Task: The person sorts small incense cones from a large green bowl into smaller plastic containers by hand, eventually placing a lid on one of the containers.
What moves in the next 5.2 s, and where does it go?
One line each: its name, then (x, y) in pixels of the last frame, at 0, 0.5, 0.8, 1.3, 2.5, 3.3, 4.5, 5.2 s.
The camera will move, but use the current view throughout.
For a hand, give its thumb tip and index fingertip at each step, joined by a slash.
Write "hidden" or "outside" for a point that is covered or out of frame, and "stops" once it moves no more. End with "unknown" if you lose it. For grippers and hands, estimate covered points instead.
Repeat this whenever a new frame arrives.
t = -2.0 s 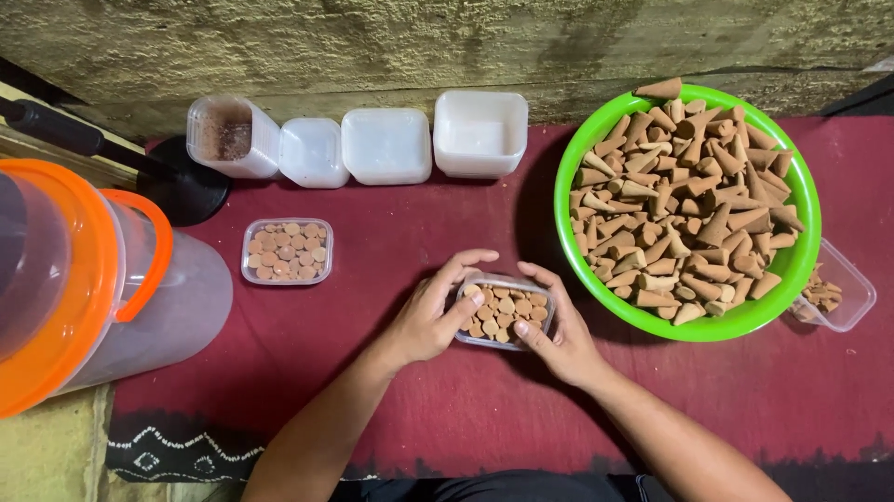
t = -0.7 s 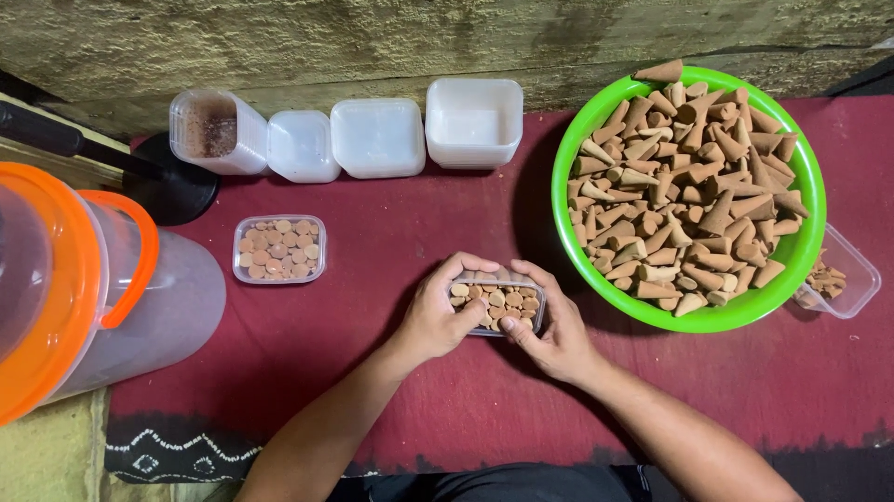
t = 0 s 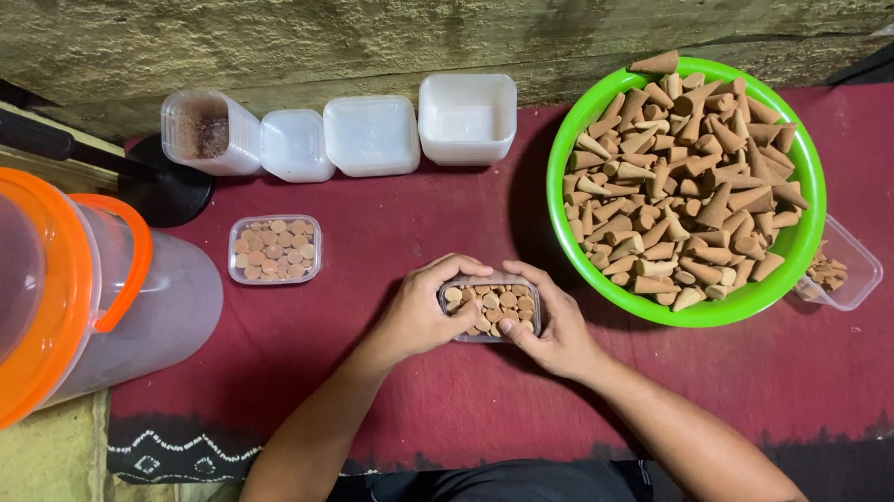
clear plastic container packed with incense cones: (490, 308) (492, 313) (492, 314) (492, 312) (497, 284) (500, 339) (481, 304) (488, 308)
left hand: (476, 308)/(486, 275) (469, 312)/(489, 286) (470, 315)/(488, 286) (475, 309)/(490, 280) (468, 307)/(479, 243) (409, 342)/(468, 275) (440, 338)/(468, 285) (525, 260)/(501, 271)
right hand: (500, 323)/(505, 264) (505, 319)/(495, 268) (502, 322)/(495, 267) (504, 322)/(499, 264) (521, 310)/(519, 243) (515, 384)/(518, 322) (487, 342)/(501, 298) (728, 210)/(730, 202)

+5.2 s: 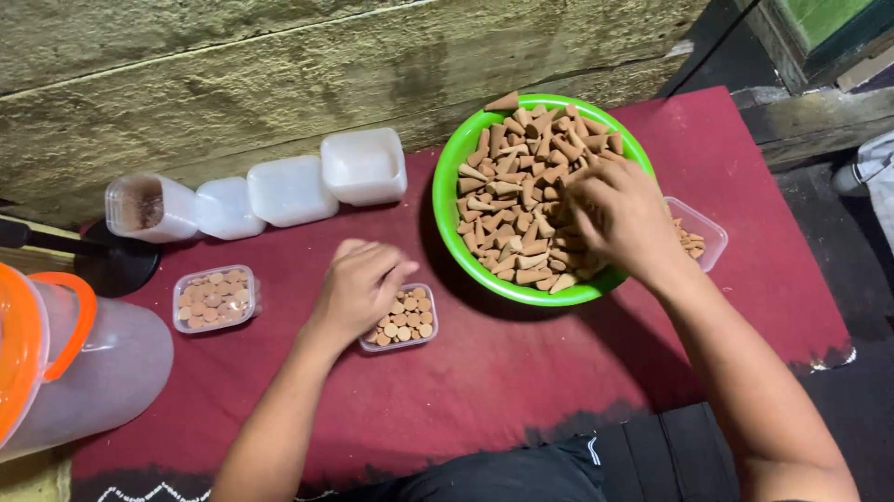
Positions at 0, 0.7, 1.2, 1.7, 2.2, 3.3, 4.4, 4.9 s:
left hand: (414, 267)/(401, 280) (484, 227)/(472, 228) (525, 204)/(526, 193) (485, 187)/(482, 171) (476, 182)/(492, 161) (455, 191)/(485, 180) (459, 193)/(485, 178) (469, 184)/(489, 171)
right hand: (569, 202)/(570, 196) (564, 208)/(558, 212) (585, 168)/(575, 163) (527, 203)/(514, 201) (577, 178)/(584, 149) (517, 235)/(495, 210) (550, 163)/(536, 143) (608, 140)/(589, 129)

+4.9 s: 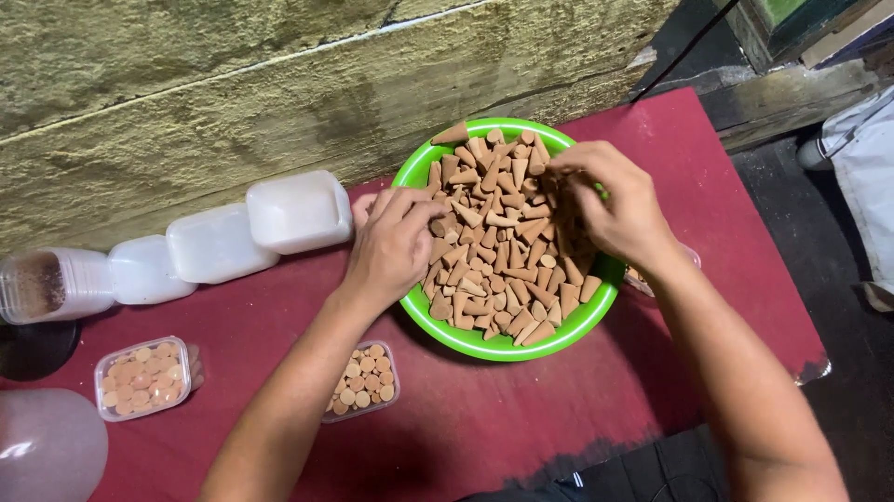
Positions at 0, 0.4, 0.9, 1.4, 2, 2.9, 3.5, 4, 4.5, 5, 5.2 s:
small tan incense cone: hidden hidden hidden hidden hidden hidden (524, 321) (577, 384) stops
left hand: (422, 230)/(443, 214) (570, 258)/(593, 192) (477, 277)/(485, 255) (522, 229)/(531, 206) (489, 269)/(496, 248) (401, 246)/(418, 223) (433, 259)/(441, 233) (434, 260)/(443, 234) (461, 291)/(458, 283) (537, 405)/(541, 397) (557, 406)/(570, 387)
right hand: (571, 175)/(550, 165) (626, 164)/(613, 149) (572, 196)/(555, 185) (494, 312)/(474, 284) (585, 231)/(580, 218) (496, 261)/(485, 239) (508, 306)/(490, 293) (555, 243)/(544, 234) (581, 289)/(561, 288) (631, 244)/(608, 247) (665, 265)/(662, 244)

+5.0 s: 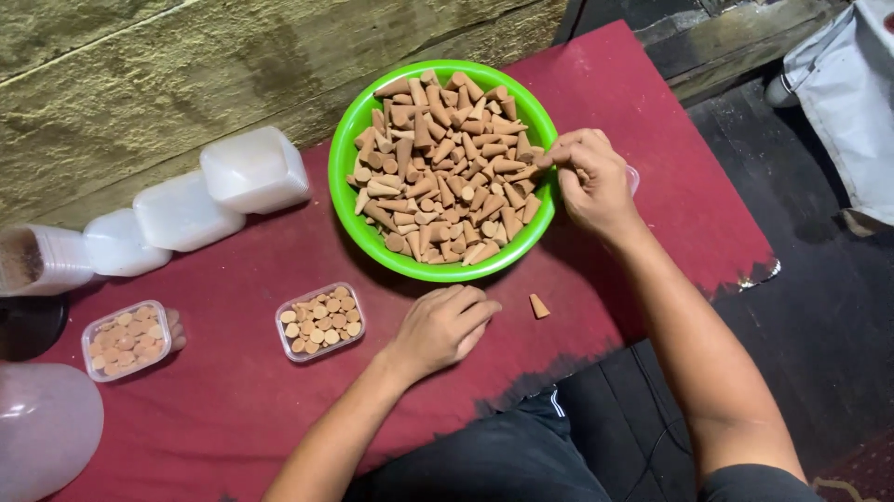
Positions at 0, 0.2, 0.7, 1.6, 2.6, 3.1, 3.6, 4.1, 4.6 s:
clear plastic container packed with incense cones: (320, 322) (320, 322) (320, 322) (320, 322) (302, 327) (300, 324) (288, 330) (290, 330) (259, 360)
clear plastic container of broken incense pieces: (631, 180) (590, 180) (597, 181) (596, 186) (585, 195) stops
left hand: (488, 318)/(493, 311) (509, 319)/(521, 301) (545, 324)/(544, 309) (288, 218)/(295, 230) (274, 324)/(275, 296) (295, 339)/(297, 304) (271, 327)/(292, 309) (278, 328)/(293, 315) (235, 369)/(209, 322)
right hand: (562, 161)/(539, 164) (600, 180)/(594, 159) (583, 212)/(607, 155) (599, 205)/(623, 144) (354, 343)/(330, 314) (341, 336)/(323, 333) (336, 342)/(306, 314) (345, 337)/(307, 311) (312, 332)/(257, 306)

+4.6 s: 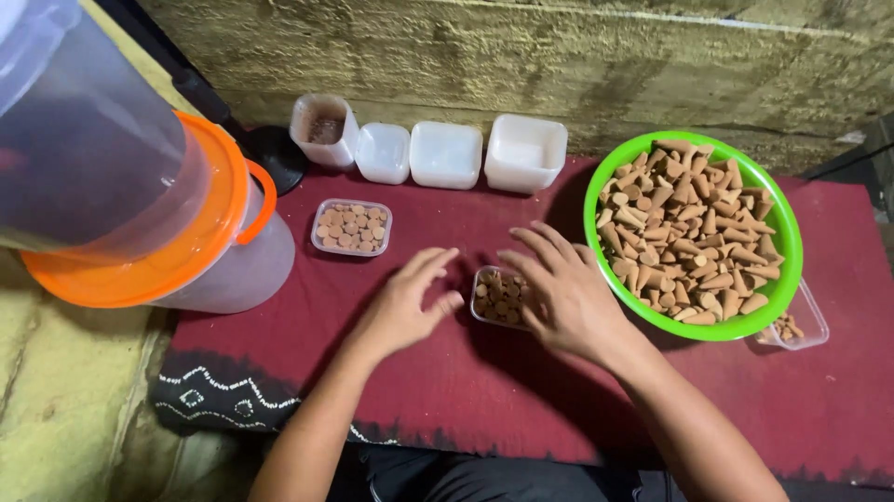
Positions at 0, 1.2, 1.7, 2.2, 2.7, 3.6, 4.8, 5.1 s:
clear plastic lid: (446, 152) (428, 130) (517, 221) (504, 273) (508, 261) (520, 265) (492, 244) (474, 233)
left hand: (458, 297)/(460, 249) (406, 149)/(398, 106) (473, 221)/(478, 202) (429, 273)/(463, 195) (495, 284)/(527, 268) (474, 250)/(551, 205) (449, 212)/(487, 169) (423, 209)/(474, 172)
right hand: (532, 303)/(501, 257) (457, 160)/(457, 154) (508, 246)/(504, 192) (513, 313)/(521, 213) (515, 319)/(519, 226) (526, 294)/(524, 203) (499, 290)/(469, 233) (447, 309)/(447, 236)

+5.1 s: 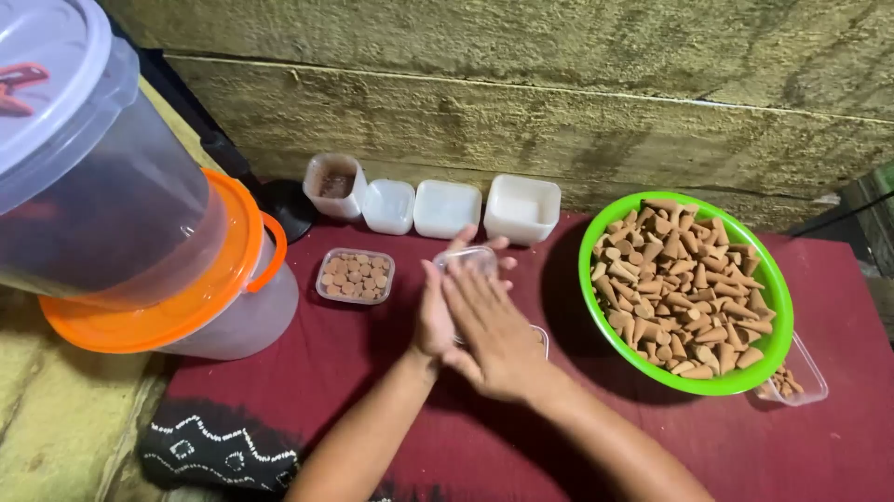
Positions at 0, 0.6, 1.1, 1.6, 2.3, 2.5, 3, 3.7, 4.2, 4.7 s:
clear plastic container packed with incense cones: (536, 343) (536, 343) (536, 343) (508, 338) (522, 336) (512, 341) (514, 359) (534, 292) (529, 282) (525, 277)
clear plastic lid: (468, 283) (520, 290) (514, 330) (506, 343) (514, 341) (506, 345) (507, 355) (518, 300) (514, 298) (511, 296)
left hand: (420, 260)/(468, 226) (481, 282)/(498, 260) (475, 319)/(491, 290) (474, 327)/(485, 308) (491, 346)/(512, 307) (500, 359)/(510, 311) (492, 384)/(501, 314) (507, 279)/(511, 268) (483, 275)/(503, 269) (492, 279)/(497, 258)
right hand: (441, 358)/(442, 285) (532, 302)/(544, 272) (546, 329)/(550, 296) (538, 340)/(534, 316) (530, 351)/(528, 306) (514, 360)/(513, 310) (514, 363)/(526, 316) (515, 282)/(532, 260) (560, 272)/(536, 250) (517, 280)/(543, 236)

